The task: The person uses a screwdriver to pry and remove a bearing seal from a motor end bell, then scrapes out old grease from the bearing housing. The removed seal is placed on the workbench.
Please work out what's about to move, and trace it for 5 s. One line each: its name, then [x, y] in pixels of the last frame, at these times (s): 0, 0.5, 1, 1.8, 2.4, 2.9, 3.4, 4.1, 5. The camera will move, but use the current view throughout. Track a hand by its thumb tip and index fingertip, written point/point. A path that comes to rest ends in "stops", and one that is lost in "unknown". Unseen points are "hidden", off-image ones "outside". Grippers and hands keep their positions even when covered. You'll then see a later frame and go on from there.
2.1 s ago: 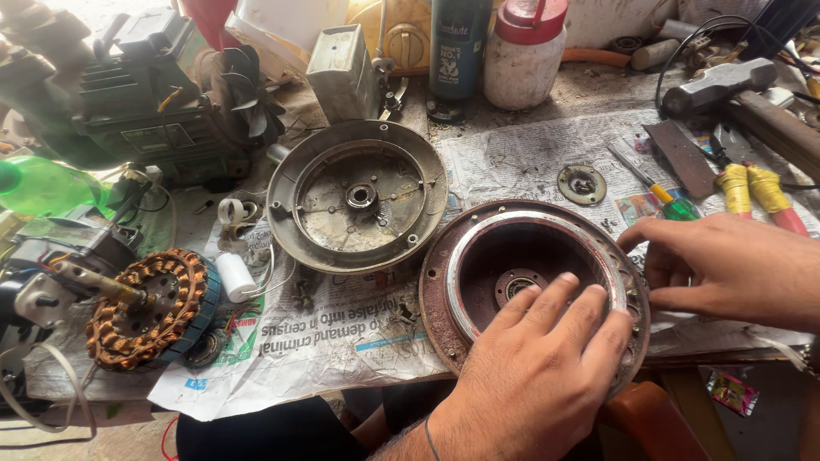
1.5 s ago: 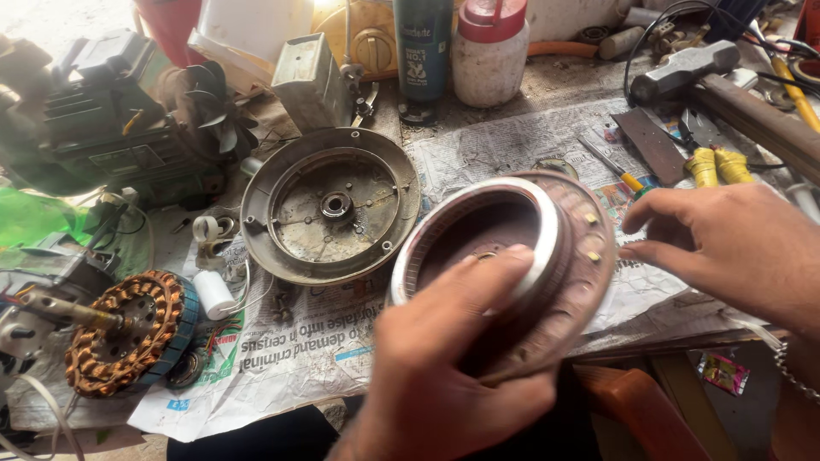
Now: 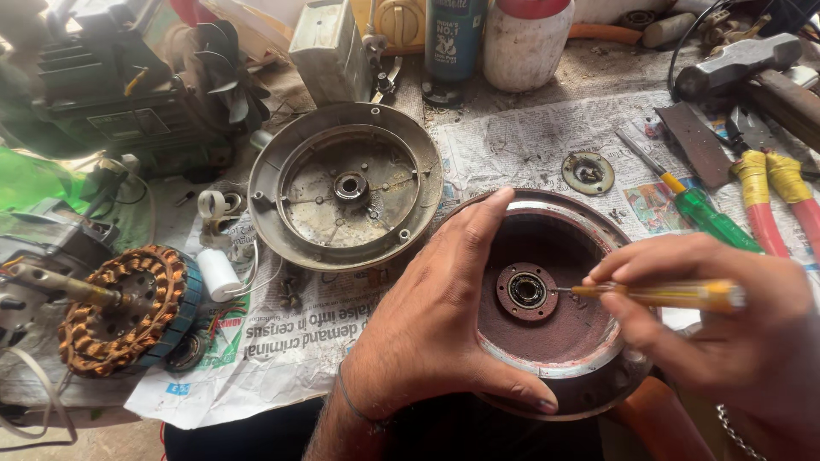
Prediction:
yellow-handled screwdriver: [647, 293] [619, 312] [630, 311] [600, 251] [579, 250] [576, 244] [580, 280] [577, 238] [588, 237]
left hand: [548, 413]/[499, 193] [529, 420]/[483, 189] [535, 417]/[486, 193] [537, 416]/[490, 192] [536, 418]/[491, 192] [541, 416]/[490, 190] [538, 416]/[487, 193] [537, 412]/[487, 193] [551, 419]/[510, 245]
right hand: [612, 302]/[619, 276] [597, 331]/[595, 304] [611, 327]/[606, 300] [585, 268]/[618, 218] [573, 279]/[586, 198] [578, 269]/[576, 187] [584, 296]/[567, 248] [587, 261]/[573, 200] [587, 259]/[596, 187]

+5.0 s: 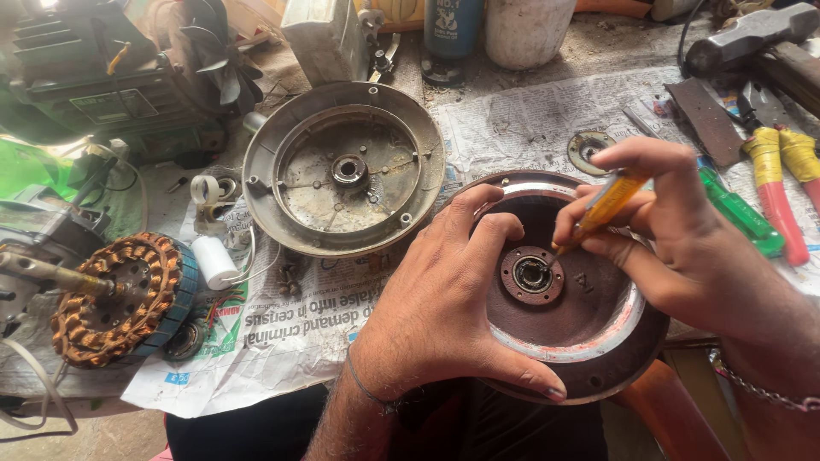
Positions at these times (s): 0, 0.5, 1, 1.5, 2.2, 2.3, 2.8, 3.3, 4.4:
yellow-handled screwdriver: [593, 218] [620, 235] [645, 273] [640, 288] [629, 299] [631, 300] [637, 302] [681, 282] [547, 98]
left hand: [556, 402]/[513, 227] [556, 403]/[513, 222] [555, 403]/[514, 221] [556, 404]/[512, 220] [554, 404]/[511, 217] [553, 403]/[511, 217] [552, 404]/[510, 215] [550, 403]/[512, 208] [552, 398]/[511, 207]
right hand: [591, 241]/[602, 166] [604, 266]/[642, 197] [622, 289]/[659, 255] [616, 298]/[666, 275] [606, 302]/[655, 293] [607, 301]/[657, 292] [616, 301]/[668, 303] [660, 286]/[721, 267] [569, 118]/[545, 80]

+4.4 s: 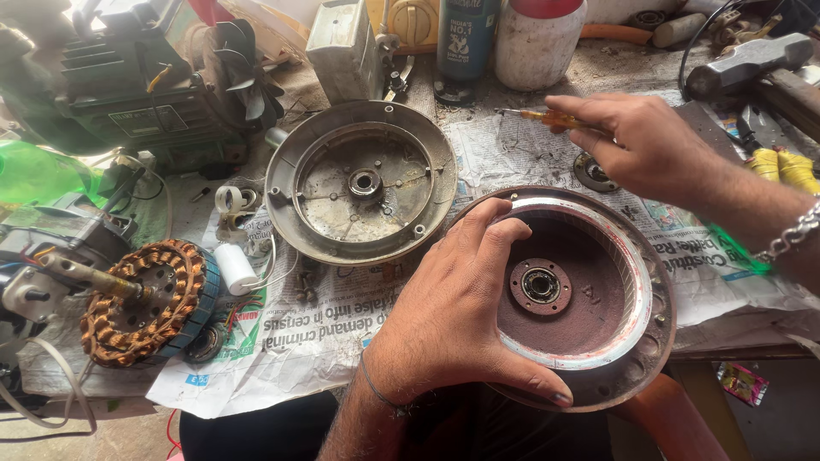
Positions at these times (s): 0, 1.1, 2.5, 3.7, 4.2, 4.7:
yellow-handled screwdriver: [553, 119] [581, 124] [640, 324] [609, 268] [570, 241] [532, 255]
left hand: [560, 407]/[520, 222] [558, 405]/[518, 224] [549, 405]/[513, 208] [549, 403]/[516, 200] [552, 404]/[513, 208] [549, 401]/[509, 206]
right hand: [575, 137]/[551, 102] [616, 132]/[577, 117] [619, 331]/[626, 308] [583, 291]/[591, 251] [557, 274]/[578, 209] [542, 285]/[518, 218]

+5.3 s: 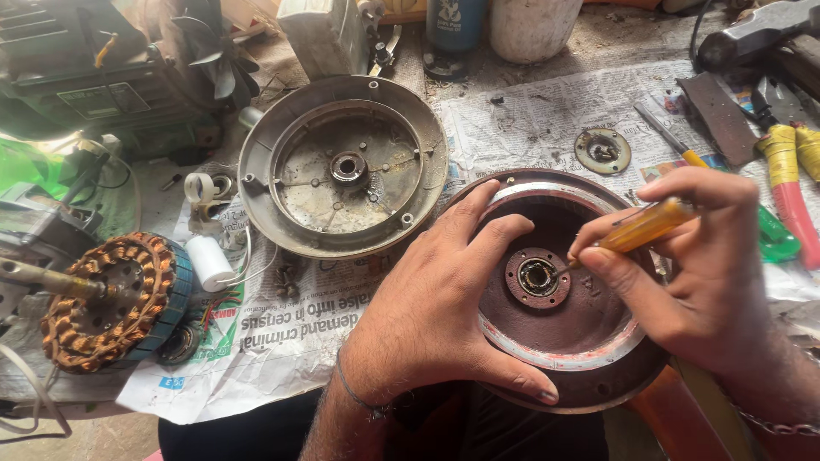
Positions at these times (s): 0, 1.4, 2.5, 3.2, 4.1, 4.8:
yellow-handled screwdriver: [628, 234] [607, 211] [635, 261] [614, 298] [614, 292] [588, 298]
left hand: [544, 404]/[522, 220] [554, 396]/[507, 192] [549, 397]/[505, 193] [553, 396]/[508, 191] [552, 398]/[505, 192] [590, 373]/[506, 196]
right hand: [600, 258]/[655, 192] [589, 224]/[624, 161] [602, 266]/[654, 234] [608, 313]/[600, 285] [624, 309]/[616, 279] [587, 310]/[592, 288]

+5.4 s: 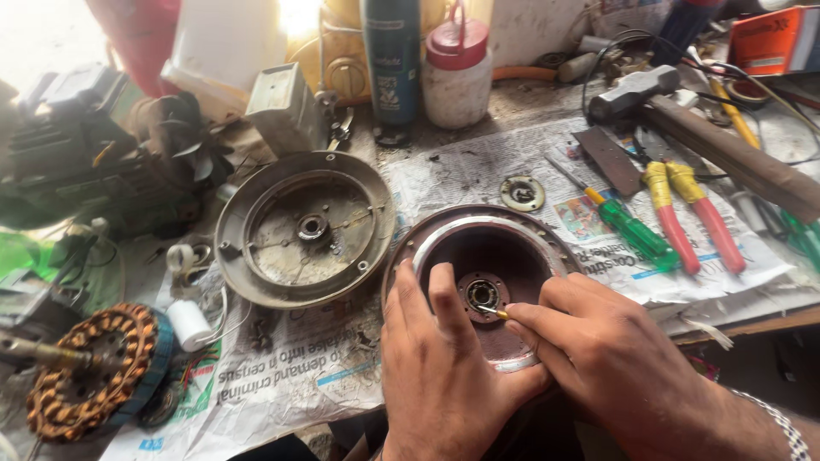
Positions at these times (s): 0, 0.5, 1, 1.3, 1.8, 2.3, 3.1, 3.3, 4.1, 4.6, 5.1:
yellow-handled screwdriver: [512, 316] [542, 302] [526, 301] [527, 304] [533, 296] [524, 290] [500, 276] [506, 276] [513, 266] [514, 282] [576, 181]
left hand: [556, 358]/[441, 263] [529, 390]/[431, 260] [519, 391]/[429, 226] [506, 396]/[437, 223] [508, 381]/[447, 218] [513, 387]/[448, 220] [514, 392]/[451, 221] [513, 390]/[451, 220] [514, 392]/[453, 222] [515, 392]/[448, 219] [514, 391]/[439, 217]
right hand: [526, 344]/[513, 316] [540, 319]/[533, 294] [535, 322]/[535, 303] [526, 322]/[533, 309] [536, 309]/[538, 289] [520, 309]/[518, 284] [514, 292]/[493, 283] [522, 287]/[503, 281] [522, 276]/[505, 269] [530, 293]/[509, 281] [539, 195]/[527, 173]

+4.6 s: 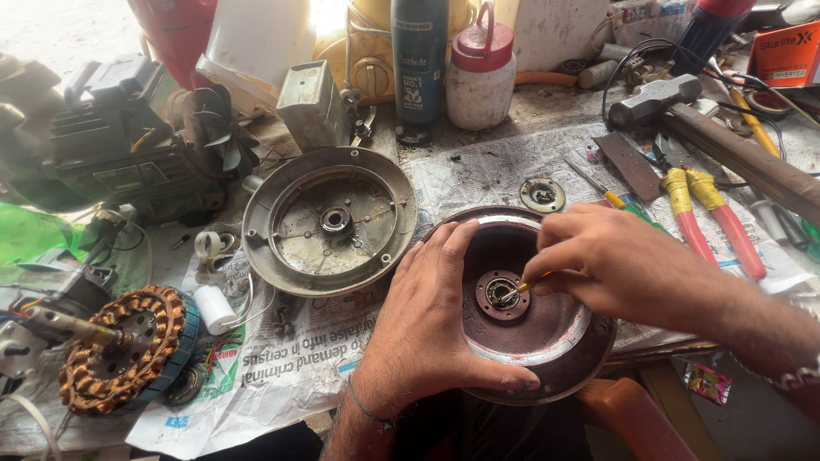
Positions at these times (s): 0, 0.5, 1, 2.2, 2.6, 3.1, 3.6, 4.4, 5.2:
yellow-handled screwdriver: [530, 283] [597, 186] [517, 162] [542, 164] [548, 171] [582, 170] [547, 163] [558, 169] [564, 176]
right hand: [546, 294]/[526, 282] [559, 198]/[548, 176] [514, 173]/[504, 161] [561, 164]/[529, 161] [559, 174]/[528, 164] [565, 159]/[553, 147] [566, 167]/[548, 158] [551, 175]/[536, 155] [562, 190]/[546, 170]

